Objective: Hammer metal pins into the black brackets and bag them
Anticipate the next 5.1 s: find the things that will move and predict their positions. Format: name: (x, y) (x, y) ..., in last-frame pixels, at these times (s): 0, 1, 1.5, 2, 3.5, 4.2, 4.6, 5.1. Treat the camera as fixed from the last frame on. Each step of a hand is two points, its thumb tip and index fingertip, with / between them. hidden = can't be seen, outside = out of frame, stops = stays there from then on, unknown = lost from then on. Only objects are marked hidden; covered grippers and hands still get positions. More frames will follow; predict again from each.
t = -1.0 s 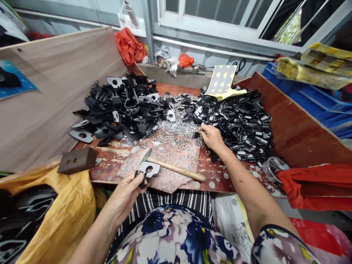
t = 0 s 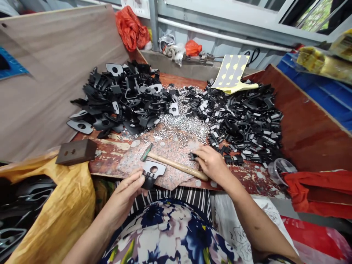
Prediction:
green-headed hammer with wooden handle: (171, 164) (171, 164) (171, 164) (171, 164) (171, 164) (171, 164) (171, 164) (163, 162)
black bracket with round hole: (152, 173) (166, 168) (164, 169) (161, 172) (145, 166) (141, 166) (135, 174) (124, 176)
small black plastic clip: (193, 156) (166, 174) (164, 171) (157, 177) (139, 174) (137, 176) (133, 174) hidden
left hand: (148, 178)/(150, 177) (167, 175)/(166, 178) (164, 171)/(163, 176) (158, 171)/(150, 184) (138, 169)/(140, 171) (138, 165)/(142, 170) (138, 178)/(135, 176) (121, 170)/(128, 171)
right hand: (196, 157)/(189, 154) (173, 173)/(164, 171) (172, 158)/(171, 160) (173, 139)/(170, 143) (175, 136)/(166, 127) (142, 173)/(132, 172) (140, 178)/(135, 179) (177, 167)/(178, 165)

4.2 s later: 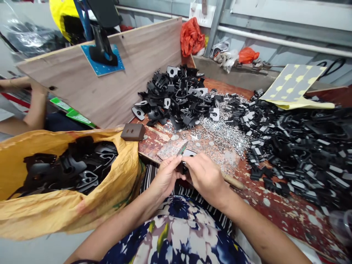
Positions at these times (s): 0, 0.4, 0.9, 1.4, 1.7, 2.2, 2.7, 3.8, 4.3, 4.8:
green-headed hammer with wooden handle: (225, 177) (225, 177) (197, 162) (183, 166) (196, 160) (192, 161) (226, 172) stops
black bracket with round hole: (186, 159) (180, 164) (165, 162) (167, 164) (167, 164) (165, 173) hidden hidden hidden hidden
black bracket with round hole: hidden hidden hidden hidden hidden hidden (173, 112) (191, 160) (222, 178) (213, 172)
small black plastic clip: hidden hidden hidden hidden hidden hidden hidden (257, 171) (236, 171) (211, 179)
left hand: (184, 157)/(184, 163) (183, 169)/(177, 166) (165, 156)/(168, 160) (163, 155)/(165, 164) (162, 155)/(166, 163) (158, 157)/(163, 161) (106, 168)/(114, 163) (189, 164)/(184, 167) (221, 183)/(215, 182) (215, 181)/(209, 184)
right hand: (188, 166)/(180, 161) (185, 169)/(179, 169) (210, 172)/(211, 170) (206, 176)/(196, 162) (210, 176)/(203, 160) (204, 169)/(200, 163) (174, 124)/(170, 115) (254, 173)/(258, 170) (245, 174)/(235, 169) (215, 180)/(208, 174)

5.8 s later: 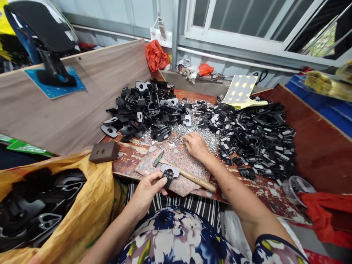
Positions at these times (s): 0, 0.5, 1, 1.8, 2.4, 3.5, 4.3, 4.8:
green-headed hammer with wooden handle: (185, 175) (185, 175) (185, 175) (185, 175) (185, 175) (185, 175) (174, 169) (163, 176)
black bracket with round hole: (169, 174) (167, 176) (166, 175) (163, 173) (158, 168) (161, 170) (146, 178) (148, 180)
small black plastic clip: (168, 176) (166, 178) (166, 177) (159, 178) (152, 176) hidden hidden hidden
left hand: (169, 178)/(166, 182) (166, 180)/(165, 184) (166, 181)/(164, 186) (167, 180)/(159, 190) (152, 165)/(155, 171) (158, 171)/(154, 179) (141, 171)/(147, 174) (139, 171)/(144, 181)
right hand: (187, 143)/(184, 142) (200, 137)/(196, 137) (185, 143)/(185, 145) (185, 151)/(182, 153) (175, 167)/(166, 168) (154, 187)/(154, 189) (189, 174)/(190, 172) (186, 179)/(176, 168)

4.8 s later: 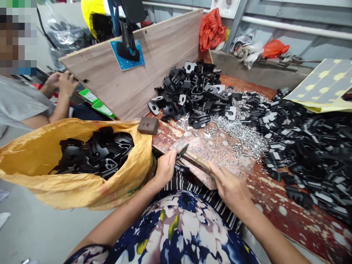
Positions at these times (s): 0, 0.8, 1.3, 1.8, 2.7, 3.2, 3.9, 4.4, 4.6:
green-headed hammer with wooden handle: (201, 164) (212, 161) (208, 158) (228, 164) stops
black bracket with round hole: (180, 162) (181, 160) (172, 165) hidden hidden hidden hidden hidden hidden
black bracket with round hole: (231, 113) (231, 113) (231, 113) (230, 110) (207, 157) (225, 157) (213, 158) (209, 152) (211, 153)
small black plastic clip: hidden hidden hidden hidden (270, 122) (240, 147) (217, 160) (211, 153) (213, 153)
left hand: (174, 151)/(176, 161) (176, 152)/(180, 159) (164, 153)/(169, 152) (174, 154)/(174, 152) (210, 153)/(205, 155) (230, 158)/(223, 161) (221, 160)/(212, 167) (213, 158)/(207, 159) (216, 157)/(208, 160)
right hand: (220, 175)/(213, 161) (222, 176)/(215, 161) (217, 170)/(212, 161) (238, 110)/(240, 102) (272, 129)/(264, 130) (245, 149)/(239, 147) (222, 166)/(213, 159) (232, 142)/(230, 136) (238, 143)/(239, 137)

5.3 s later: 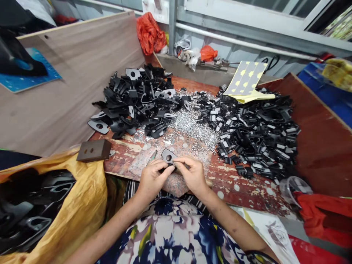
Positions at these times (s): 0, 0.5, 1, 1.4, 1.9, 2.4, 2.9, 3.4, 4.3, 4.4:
green-headed hammer with wooden handle: (179, 172) (179, 172) (179, 172) (179, 172) (179, 172) (179, 172) (171, 167) (178, 168) (183, 171) (183, 171)
black bracket with round hole: (168, 158) (171, 159) (169, 162) (162, 161) (161, 162) (159, 165) (130, 183) (135, 179) hidden hidden
small black plastic clip: (167, 166) (168, 166) (164, 167) (159, 168) (158, 169) hidden hidden hidden hidden hidden
left hand: (173, 167)/(169, 176) (173, 167)/(169, 175) (167, 165)/(159, 172) (159, 157)/(162, 164) (159, 159)/(162, 164) (160, 162)/(161, 168) (128, 174)/(135, 174) (133, 171)/(138, 182) unknown
right hand: (175, 163)/(171, 163) (181, 178)/(170, 166) (184, 150)/(182, 158) (176, 161)/(176, 163) (167, 171)/(162, 176) (162, 171)/(163, 177) (181, 173)/(184, 172) (182, 179)/(170, 167) (179, 120)/(171, 115) (177, 117)/(169, 114)

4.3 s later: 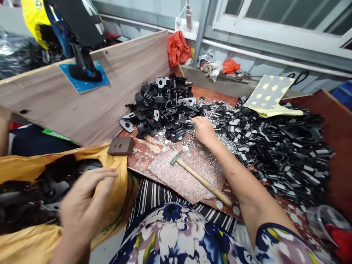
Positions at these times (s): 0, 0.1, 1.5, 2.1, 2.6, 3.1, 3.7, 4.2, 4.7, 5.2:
green-headed hammer with wooden handle: (199, 178) (199, 178) (199, 178) (199, 178) (199, 178) (199, 178) (199, 178) (199, 178) (190, 172) (192, 178)
black bracket with round hole: hidden (189, 123) (206, 175) (197, 169) (206, 175) (191, 172) (182, 167) (183, 170) (156, 185) (158, 179)
small black plastic clip: hidden hidden (206, 174) (195, 172) (204, 177) (188, 175) (177, 173) (178, 178) hidden hidden
right hand: (199, 127)/(191, 122) (196, 124)/(189, 120) (211, 173)/(204, 171) (226, 173)/(217, 170) (222, 171)/(219, 172) (197, 145)/(193, 145) (189, 168)/(189, 171) (187, 179)/(181, 182) (198, 177)/(202, 178) (200, 187)/(193, 172)

